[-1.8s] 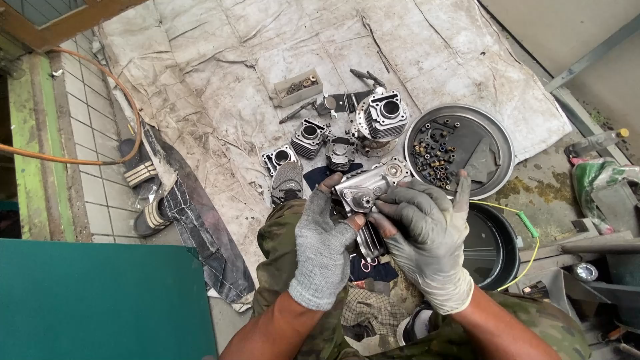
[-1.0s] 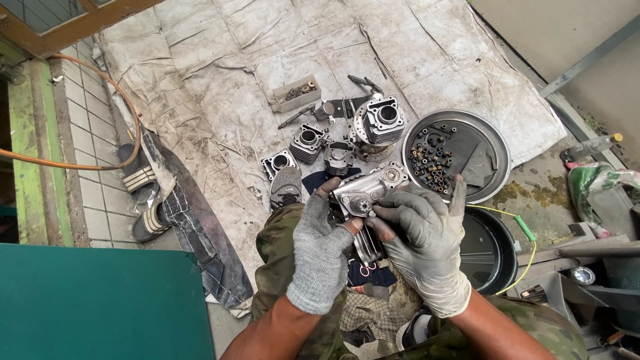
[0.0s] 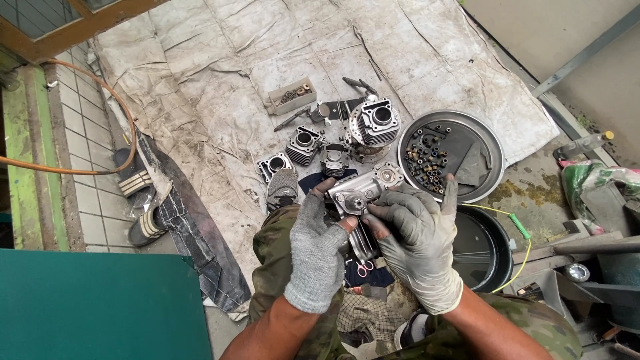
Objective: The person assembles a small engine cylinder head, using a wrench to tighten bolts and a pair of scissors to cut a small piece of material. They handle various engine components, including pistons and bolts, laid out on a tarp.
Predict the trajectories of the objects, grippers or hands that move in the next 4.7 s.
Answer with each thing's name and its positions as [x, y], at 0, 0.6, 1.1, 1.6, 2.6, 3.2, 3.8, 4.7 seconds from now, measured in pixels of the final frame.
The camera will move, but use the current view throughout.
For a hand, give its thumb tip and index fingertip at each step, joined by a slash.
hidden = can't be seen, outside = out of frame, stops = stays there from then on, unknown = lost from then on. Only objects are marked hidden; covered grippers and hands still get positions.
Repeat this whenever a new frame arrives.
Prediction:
finned aluminium engine cylinder block: [360, 209] [358, 210] [360, 210] [365, 215] [367, 211] [368, 212] [370, 210] [400, 250]
left hand: [356, 219]/[332, 181] [357, 221]/[332, 183] [357, 220]/[333, 183] [360, 224]/[338, 185] [364, 218]/[339, 183] [365, 221]/[338, 184] [368, 219]/[341, 185] [400, 249]/[377, 205]
right hand: [365, 216]/[372, 210] [365, 218]/[370, 209] [367, 217]/[370, 208] [375, 227]/[375, 212] [373, 215]/[385, 213] [376, 215]/[376, 208] [376, 214]/[384, 211] [423, 245]/[399, 231]

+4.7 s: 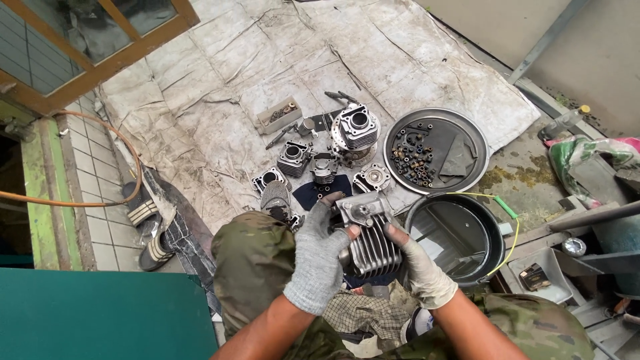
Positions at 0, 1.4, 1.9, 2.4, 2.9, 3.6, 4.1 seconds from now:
finned aluminium engine cylinder block: [368, 234] [376, 247] [379, 241] [373, 242] [378, 239] [371, 228] [369, 236]
left hand: [360, 229]/[340, 194] [363, 215]/[364, 213] [368, 208]/[368, 199] [364, 212]/[363, 202] [359, 206]/[356, 188] [357, 230]/[339, 196] [350, 236]/[321, 197]
right hand: [389, 227]/[374, 220] [393, 238]/[376, 234] [397, 238]/[388, 225] [395, 240]/[386, 226] [397, 234]/[389, 218] [378, 221]/[371, 205] [378, 230]/[368, 211]

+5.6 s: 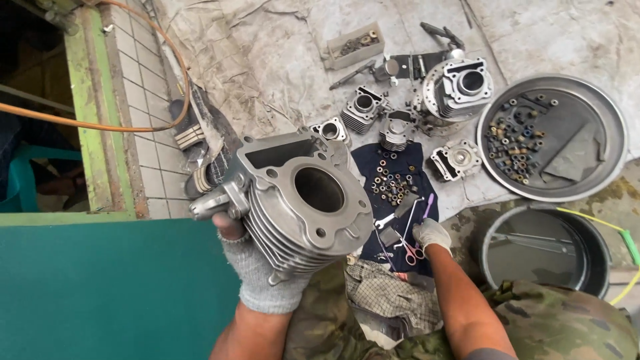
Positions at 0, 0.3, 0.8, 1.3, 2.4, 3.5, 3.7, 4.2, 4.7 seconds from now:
finned aluminium engine cylinder block: [298, 205] [282, 189] [300, 197] [329, 221] [278, 328] outside outside [348, 317] [347, 302]
steel wrench with socket end: [388, 218] [388, 218] [388, 218] hidden [446, 252] [387, 299] [413, 297] [400, 288] [399, 295]
left hand: [234, 192]/[274, 140] [231, 236]/[276, 176] [242, 211]/[287, 163] [300, 238]/[306, 183] outside/[252, 273] outside/[235, 356] outside [326, 359]/[308, 305] [352, 353]/[316, 255]
right hand: [415, 225]/[422, 224] [406, 228]/[414, 229] [400, 227]/[410, 231] [404, 223]/[407, 225] [442, 296]/[448, 260] [390, 359]/[391, 320] [415, 349]/[415, 317] [398, 325]/[401, 297] [387, 313]/[392, 305]

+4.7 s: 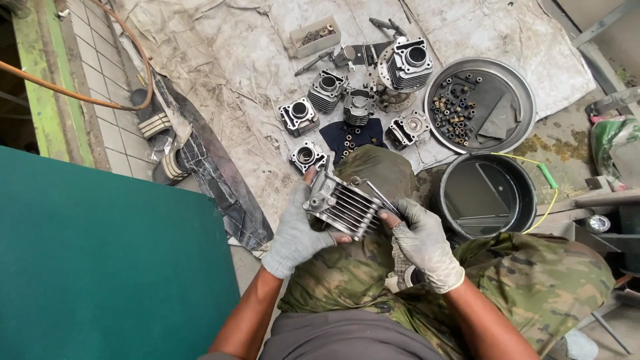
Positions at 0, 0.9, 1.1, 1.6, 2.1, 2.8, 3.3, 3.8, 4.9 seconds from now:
finned aluminium engine cylinder block: [343, 206] [372, 217] [375, 216] [379, 216] [380, 214] [375, 214] [375, 214] [378, 215] [373, 210]
steel wrench with socket end: [384, 200] [413, 229] [414, 229] [417, 225] [411, 232] [438, 202] [438, 239] [446, 201] [444, 212]
left hand: [354, 242]/[313, 169] [383, 230]/[377, 179] [386, 230]/[380, 179] [389, 234]/[385, 180] [384, 211]/[382, 179] [390, 232]/[386, 182] [390, 232]/[385, 180] [391, 239]/[388, 183] [386, 232]/[383, 178]
right hand: [377, 212]/[380, 206] [423, 237]/[417, 211] [427, 236]/[415, 210] [422, 240]/[417, 208] [413, 239]/[409, 218] [397, 211]/[392, 203] [399, 229]/[386, 214] [428, 223]/[380, 205] [399, 211]/[376, 202]

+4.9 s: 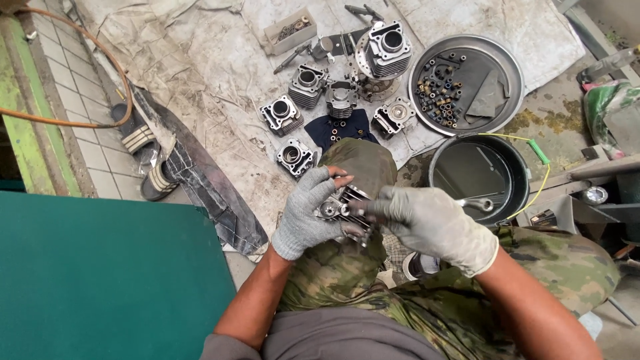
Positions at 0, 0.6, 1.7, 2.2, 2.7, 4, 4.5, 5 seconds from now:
steel wrench with socket end: [420, 206] [416, 219] [428, 219] [429, 210] [404, 250] [420, 237] [422, 231] [367, 239]
left hand: [362, 232]/[353, 176] [354, 250]/[357, 171] [364, 243]/[359, 186] [365, 239]/[358, 183] [352, 231]/[343, 180] [356, 221]/[350, 213] [358, 221]/[351, 207] [354, 212]/[346, 203]
right hand: [374, 209]/[350, 201] [375, 219]/[355, 206] [379, 214]/[363, 204] [374, 212]/[360, 203] [360, 232]/[356, 209] [382, 231]/[370, 207] [376, 233]/[360, 211] [354, 235]/[347, 225]

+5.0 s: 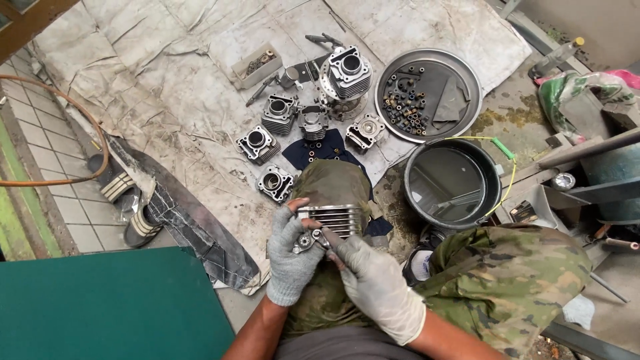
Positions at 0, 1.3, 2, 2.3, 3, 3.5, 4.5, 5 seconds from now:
finned aluminium engine cylinder block: [330, 228] [328, 231] [340, 234] [340, 235] [343, 231] [339, 232] [329, 233] [325, 236]
steel wrench with socket end: [345, 257] [390, 250] [390, 277] [393, 281] [396, 272] [381, 286] [387, 262] [383, 208]
left hand: [329, 232]/[319, 224] [325, 233]/[324, 211] [334, 245]/[333, 209] [338, 244]/[335, 209] [341, 244]/[336, 207] [338, 241]/[328, 206] [338, 260]/[321, 212] [334, 260]/[320, 215]
right hand: [332, 255]/[324, 245] [343, 245]/[330, 223] [345, 273]/[334, 251] [355, 280]/[337, 253] [347, 269]/[345, 249] [339, 275]/[339, 258] [342, 249]/[340, 245] [353, 223]/[344, 218]

